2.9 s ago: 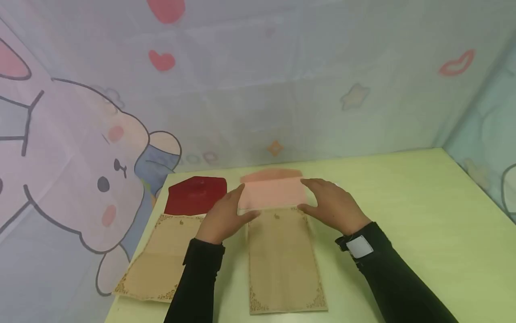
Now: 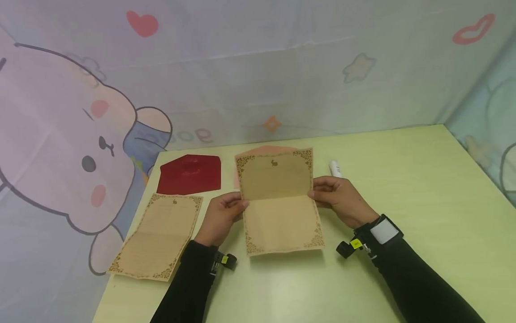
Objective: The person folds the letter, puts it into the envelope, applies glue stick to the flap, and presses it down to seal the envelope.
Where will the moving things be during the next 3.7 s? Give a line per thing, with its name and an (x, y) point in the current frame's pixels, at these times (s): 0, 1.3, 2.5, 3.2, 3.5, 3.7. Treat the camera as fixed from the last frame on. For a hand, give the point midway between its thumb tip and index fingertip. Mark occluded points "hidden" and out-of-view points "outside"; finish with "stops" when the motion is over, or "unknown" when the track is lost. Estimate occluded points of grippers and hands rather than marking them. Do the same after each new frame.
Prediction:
tan letter paper with ornate border: (279, 199) (283, 228) (284, 233) (285, 229) (286, 235) (282, 234)
left hand: (257, 197) (261, 201) (271, 202) (263, 201) stops
right hand: (311, 188) (305, 196) (277, 204) (299, 203) (278, 204) (276, 202)

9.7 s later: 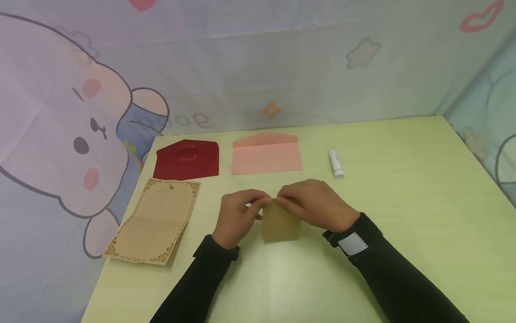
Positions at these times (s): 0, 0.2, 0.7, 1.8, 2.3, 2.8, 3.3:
tan letter paper with ornate border: (281, 222) (276, 217) (277, 214) (283, 220) (278, 208) (271, 207) (272, 207)
left hand: (276, 198) (270, 193) (269, 191) (279, 199) (263, 189) (260, 189) (257, 188)
right hand: (287, 201) (292, 197) (294, 195) (282, 203) (304, 193) (297, 195) (300, 192)

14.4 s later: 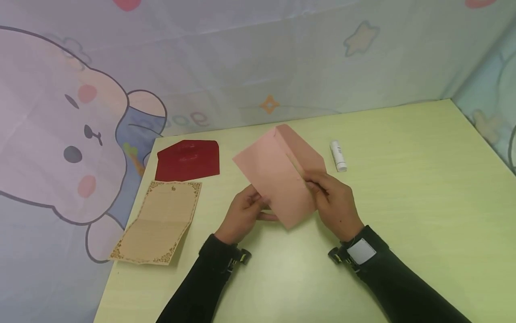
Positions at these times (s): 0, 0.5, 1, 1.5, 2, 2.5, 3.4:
pink envelope: (279, 176) (280, 177) (268, 172) (267, 172) (282, 173) stops
left hand: (280, 191) (280, 193) (272, 188) (269, 184) (248, 180) (251, 188) (254, 191)
right hand: (309, 179) (301, 184) (312, 175) (306, 180) (319, 176) (318, 169) (317, 181)

